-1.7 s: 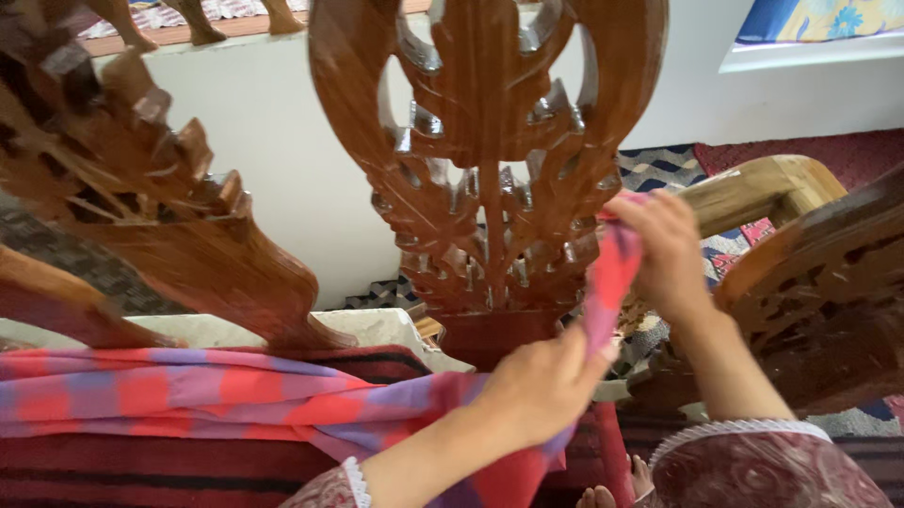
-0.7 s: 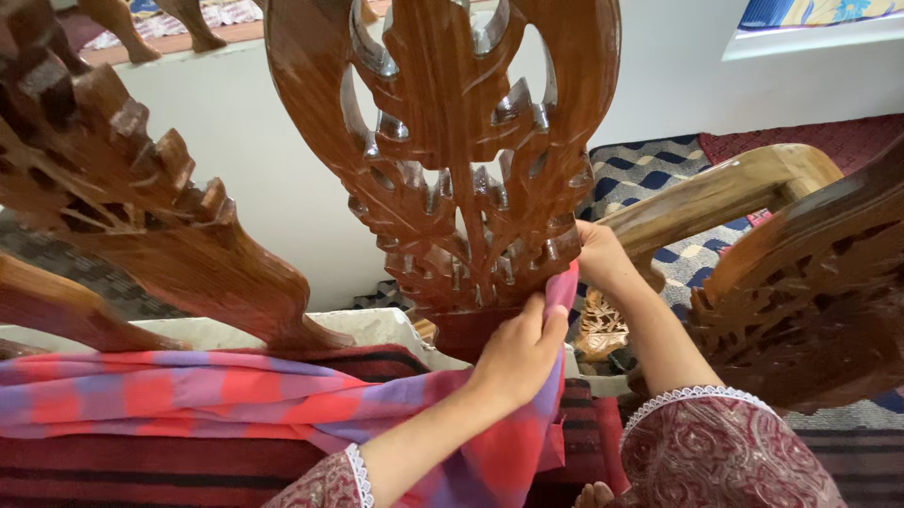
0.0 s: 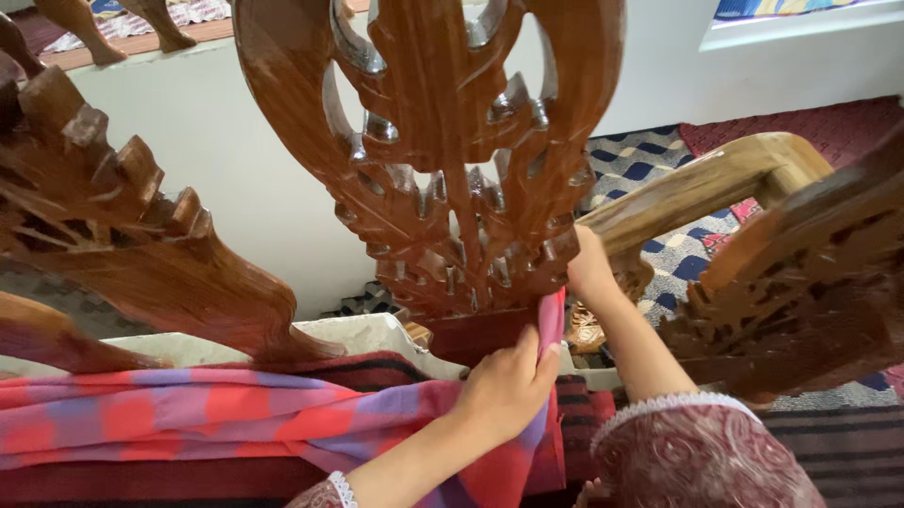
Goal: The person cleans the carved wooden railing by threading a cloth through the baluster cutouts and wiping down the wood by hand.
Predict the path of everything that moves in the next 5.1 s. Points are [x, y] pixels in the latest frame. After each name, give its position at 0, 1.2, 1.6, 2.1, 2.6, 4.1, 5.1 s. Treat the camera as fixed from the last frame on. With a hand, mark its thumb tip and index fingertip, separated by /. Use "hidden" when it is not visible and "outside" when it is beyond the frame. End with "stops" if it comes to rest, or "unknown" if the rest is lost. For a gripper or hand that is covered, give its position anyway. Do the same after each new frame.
red and purple checked cloth: [360, 421] [349, 406] [345, 378] [169, 414] [186, 419] [212, 401] [226, 396]
left hand: [558, 354]/[538, 353] [564, 329]/[534, 323] [357, 207]/[365, 204] [367, 141]/[372, 116] [367, 125]/[383, 142] [363, 174]/[394, 186] [353, 202]/[367, 212]
right hand: [560, 248]/[550, 222] [620, 266]/[604, 241] [448, 327]/[471, 318] [361, 220]/[342, 249] [383, 224]/[370, 243] [409, 280]/[396, 312] [390, 275]/[399, 297]

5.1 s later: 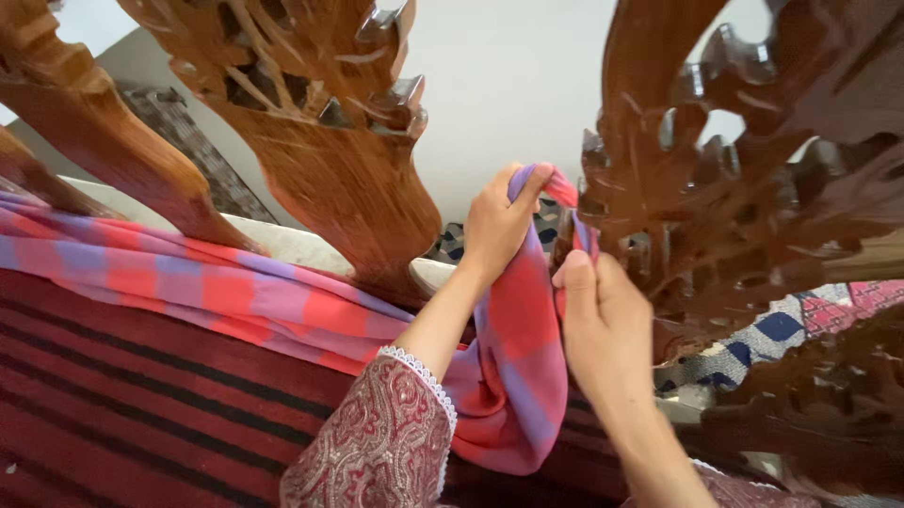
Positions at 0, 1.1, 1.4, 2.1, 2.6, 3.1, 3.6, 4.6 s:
left hand: [550, 173]/[546, 187] [567, 186]/[557, 201] [559, 189]/[556, 214] [563, 206]/[560, 233] [540, 205]/[536, 224] [567, 224]/[554, 232] [513, 243]/[499, 261] [546, 323]/[526, 337]
right hand: [582, 267]/[570, 291] [600, 327]/[577, 356] [575, 333]/[560, 364] [579, 330]/[567, 357] [555, 325]/[549, 344] [575, 336]/[565, 362] [548, 346]/[544, 364] [662, 357]/[670, 352]

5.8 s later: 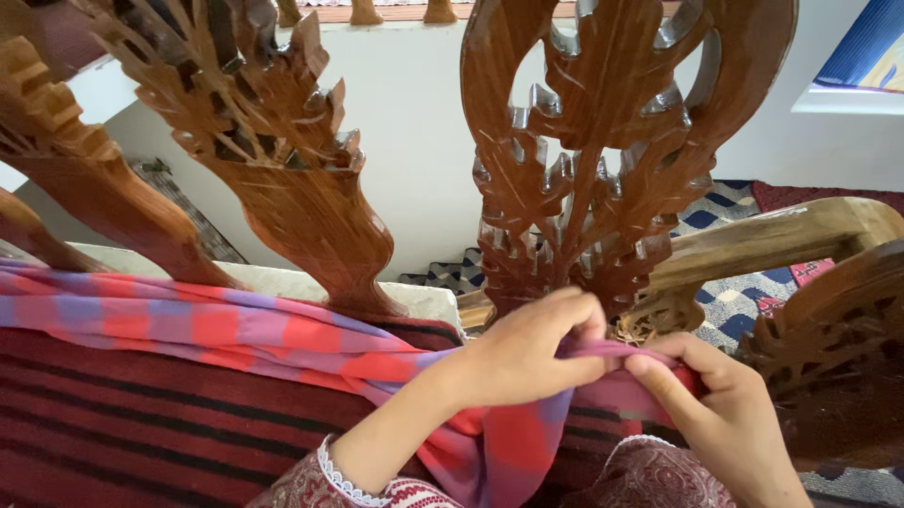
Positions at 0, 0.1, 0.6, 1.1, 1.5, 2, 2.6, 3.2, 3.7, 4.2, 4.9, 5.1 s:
red and purple checked cloth: [374, 358] [381, 363] [415, 340] [376, 356] [291, 132] [380, 237] [372, 244] [394, 306] [396, 293] [375, 275] [345, 340] [343, 339]
left hand: [598, 368]/[583, 342] [578, 373]/[569, 346] [574, 254]/[564, 215] [582, 306]/[557, 273] outside [592, 209]/[613, 140] [572, 223]/[582, 171] [541, 290]/[541, 260] [544, 281]/[553, 261] [510, 273]/[519, 245] [503, 361]/[501, 347] [496, 342]/[479, 329]
right hand: [644, 368]/[637, 357] [662, 358]/[651, 352] [802, 119]/[839, 33] [585, 174]/[607, 127] outside [669, 175]/[710, 135] [660, 178]/[703, 111] [599, 287]/[631, 270] [580, 293]/[614, 265] [608, 254]/[677, 213] [537, 368]/[544, 342] [557, 349]/[589, 330]

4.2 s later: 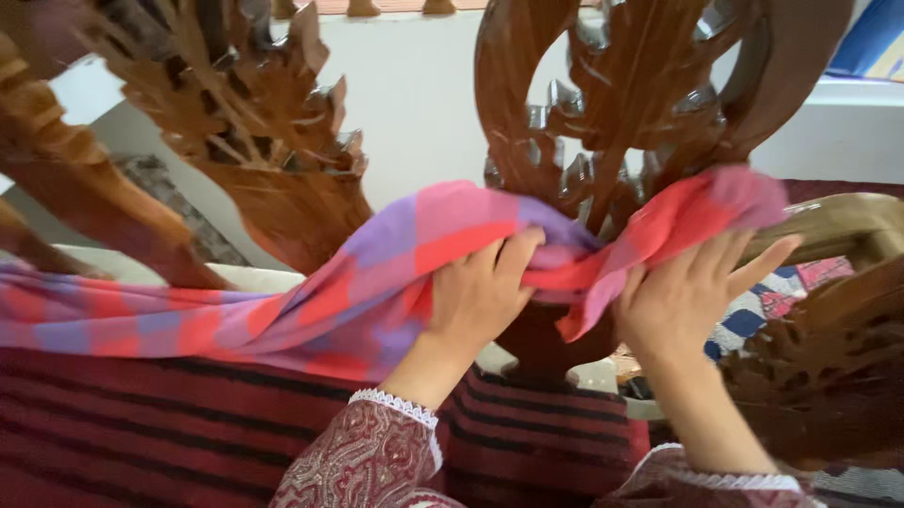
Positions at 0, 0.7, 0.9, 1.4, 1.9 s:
red and purple checked cloth: [388, 275] [357, 339] [355, 338] [345, 337] [353, 345]
left hand: [527, 275]/[536, 247] [517, 364]/[515, 349] [510, 344]/[493, 330] [510, 347]/[474, 309] [509, 362]/[496, 356]
right hand: [630, 257]/[706, 215] [552, 372]/[560, 345] [573, 352]/[607, 334] [553, 354]/[571, 333] [607, 396]/[614, 380]

